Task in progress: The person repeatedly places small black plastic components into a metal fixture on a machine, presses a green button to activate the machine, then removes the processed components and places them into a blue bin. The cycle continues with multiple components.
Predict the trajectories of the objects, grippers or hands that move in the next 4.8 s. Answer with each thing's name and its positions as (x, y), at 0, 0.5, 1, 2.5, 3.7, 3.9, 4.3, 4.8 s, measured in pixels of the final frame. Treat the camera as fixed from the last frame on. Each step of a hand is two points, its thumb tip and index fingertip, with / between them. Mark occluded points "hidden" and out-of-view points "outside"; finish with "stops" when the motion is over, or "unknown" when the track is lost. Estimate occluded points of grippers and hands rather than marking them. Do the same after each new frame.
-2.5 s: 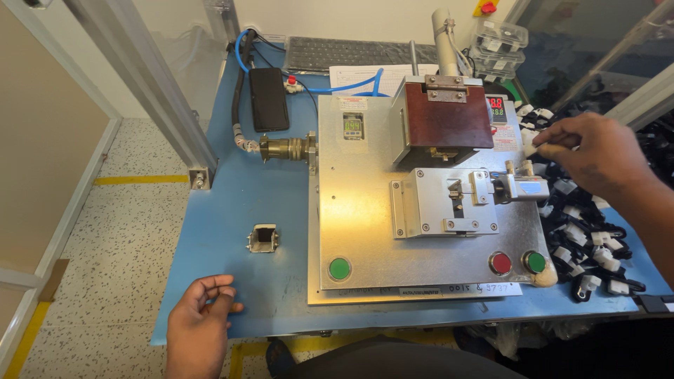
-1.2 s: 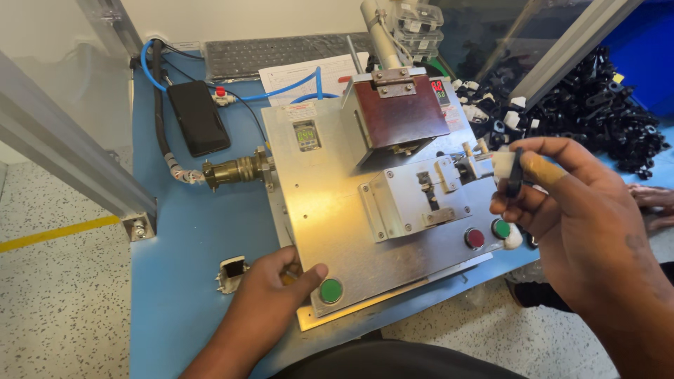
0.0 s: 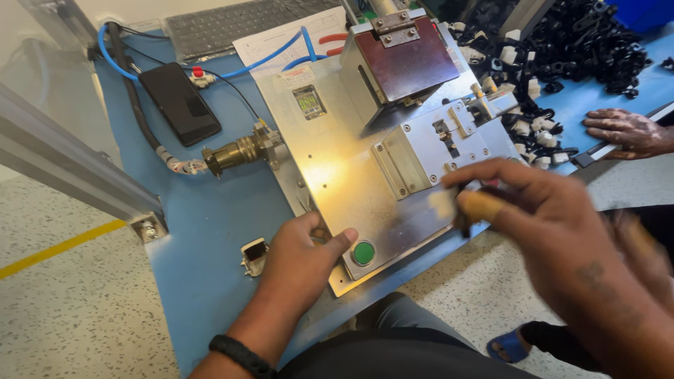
black plastic switch with white connector: (455, 207) (567, 80) (455, 130) (462, 122) (466, 122) (457, 130) stops
left hand: (355, 233)/(344, 229) (356, 232)/(350, 239) (371, 250)/(353, 248) (372, 243)/(356, 248) (377, 241)/(357, 247) (377, 240)/(356, 246) (366, 233)/(322, 208) (374, 245)/(354, 246)
right hand: (463, 201)/(452, 192) (615, 53)/(588, 44) (452, 129)/(449, 107) (455, 127)/(455, 109) (458, 126)/(455, 106) (508, 108)/(520, 75) (562, 115)/(542, 104) (513, 163)/(506, 169)

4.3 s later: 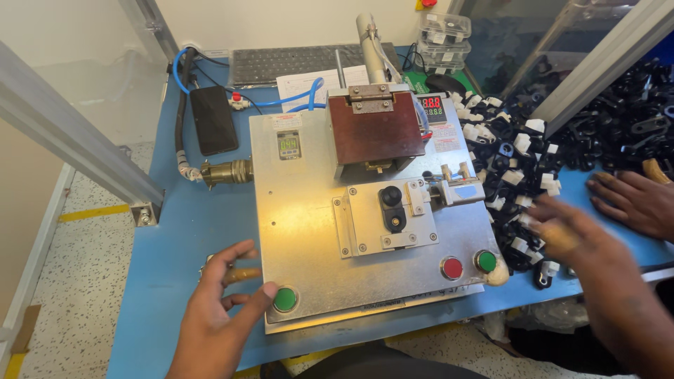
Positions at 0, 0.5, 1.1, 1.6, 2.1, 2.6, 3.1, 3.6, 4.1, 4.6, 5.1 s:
left hand: (279, 284)/(258, 246) (295, 298)/(285, 292) (301, 302)/(289, 285) (308, 303)/(287, 283) (311, 305)/(284, 282) (306, 303)/(285, 285) (305, 307)/(281, 284) (287, 299)/(279, 291) (292, 297)/(280, 292) (292, 288)/(267, 279) (415, 211)/(387, 186)
right hand: (554, 227)/(546, 207) (493, 262)/(492, 266) (489, 242)/(494, 223) (399, 218)/(401, 192) (396, 212)/(399, 203) (388, 204)/(396, 201) (393, 196)/(401, 200) (500, 266)/(508, 258) (496, 261)/(496, 268) (485, 259)/(493, 264) (461, 293)/(456, 271)

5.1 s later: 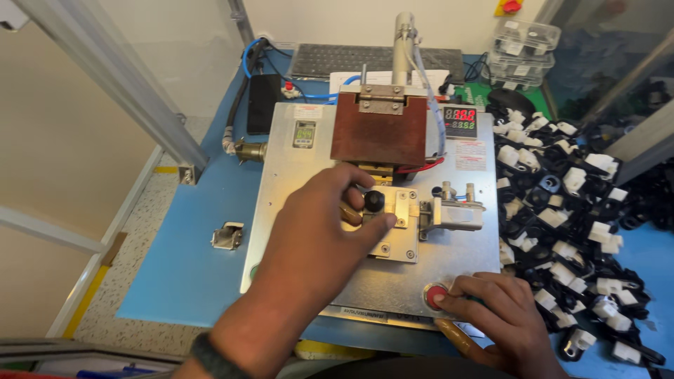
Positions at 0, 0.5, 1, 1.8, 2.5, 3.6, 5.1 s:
black plastic switch with white connector: (373, 204) (377, 210) (305, 145) (239, 280) (244, 264) (245, 268) (233, 265)
black plastic switch with white connector: hidden hidden hidden (402, 226) (388, 228) (384, 220) (387, 219)
left hand: (386, 220)/(365, 188) (386, 212)/(374, 198) (308, 126)/(286, 133) (262, 279)/(260, 274) (261, 277)/(273, 263) (276, 276)/(272, 265) (251, 252)/(259, 253)
right hand: (446, 325)/(444, 300) (440, 331)/(438, 304) (548, 224)/(535, 194) (374, 213)/(386, 199) (349, 192)/(355, 188) (461, 282)/(504, 254) (375, 225)/(388, 196)

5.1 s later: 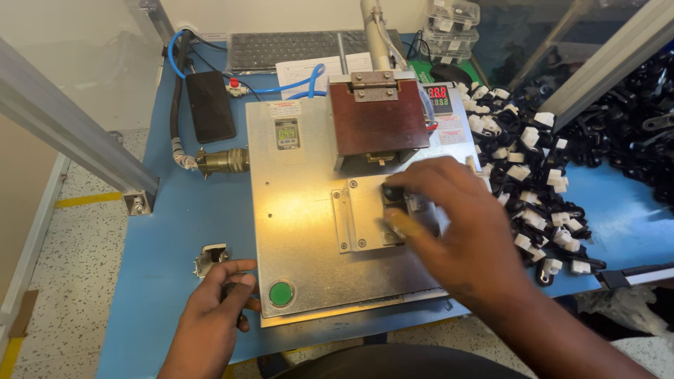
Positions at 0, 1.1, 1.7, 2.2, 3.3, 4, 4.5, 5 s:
black plastic switch with white connector: (230, 292) (228, 257) (246, 286) (249, 282) (384, 205) (367, 185) (226, 344) (196, 323)
black plastic switch with white connector: (394, 206) (383, 205) (395, 203) (395, 203) (394, 196) (384, 172) (218, 319) (225, 307)
left hand: (251, 273)/(257, 272) (252, 255)/(256, 255) (270, 293)/(275, 275) (290, 288)/(279, 266) (425, 203)/(399, 180) (410, 165)/(390, 159) (204, 294)/(212, 298) (235, 293)/(227, 290)
right hand: (401, 215)/(408, 184) (377, 184)/(385, 189) (436, 209)/(432, 193) (486, 262)/(490, 254) (462, 294)/(459, 272) (473, 295)/(465, 274) (488, 211)/(486, 186) (502, 175)/(507, 151)

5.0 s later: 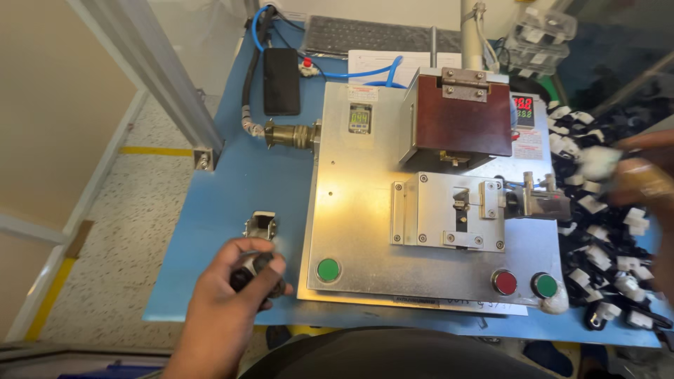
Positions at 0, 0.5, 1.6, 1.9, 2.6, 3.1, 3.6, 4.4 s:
black plastic switch with white connector: (242, 279) (280, 255) (275, 257) (276, 259) (281, 258) (268, 256) (256, 237) (267, 239)
black plastic switch with white connector: (268, 271) (298, 259) (286, 261) (285, 261) (289, 261) (281, 257) (273, 237) (287, 243)
black plastic switch with white connector: (605, 166) (458, 202) (465, 203) (463, 203) (463, 203) (463, 203) (460, 201) (458, 204)
left hand: (283, 258)/(273, 255) (327, 263)/(299, 262) (320, 274)/(305, 261) (324, 268)/(302, 259) (328, 268)/(308, 257) (316, 253)/(300, 252) (295, 236)/(286, 241) (309, 242)/(297, 242)
right hand: (597, 192)/(604, 167) (453, 192)/(469, 178) (462, 198)/(476, 178) (554, 246)/(582, 214) (539, 279)/(542, 276) (531, 228)/(552, 190) (462, 207)/(469, 187) (460, 196)/(470, 191)

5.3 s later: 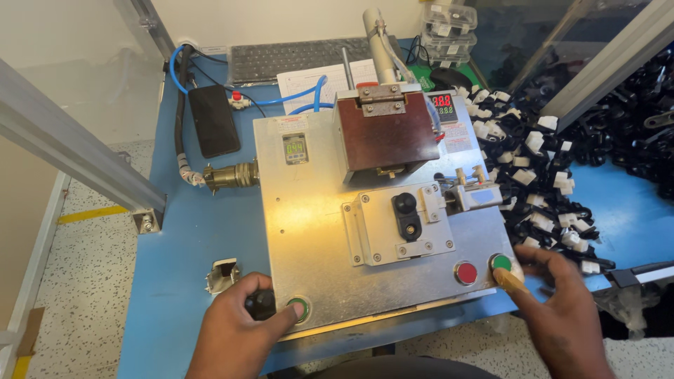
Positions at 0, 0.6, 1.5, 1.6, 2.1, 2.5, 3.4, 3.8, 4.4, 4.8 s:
black plastic switch with white connector: (265, 301) (262, 298) (405, 212) (407, 208) outside hidden hidden hidden hidden hidden
black plastic switch with white connector: (406, 216) (406, 216) (407, 206) (408, 203) (134, 335) hidden hidden hidden hidden hidden
black plastic switch with white connector: hidden hidden hidden hidden hidden hidden (516, 200) (444, 203) (405, 209) (404, 208)
left hand: (303, 304)/(287, 301) (298, 304)/(273, 301) (435, 208)/(416, 184) (437, 202)/(421, 184) (194, 305)/(162, 295) outside (127, 302)/(92, 292) (299, 285)/(290, 294) (304, 309)/(299, 278) (302, 308)/(295, 289)
right hand: (501, 270)/(515, 255) (498, 263)/(503, 255) (469, 284)/(473, 275) (468, 284)/(476, 276) (473, 288)/(472, 263) (469, 286)/(462, 266) (516, 210)/(502, 189) (450, 198)/(446, 186) (398, 207)/(405, 193) (395, 202)/(402, 192)

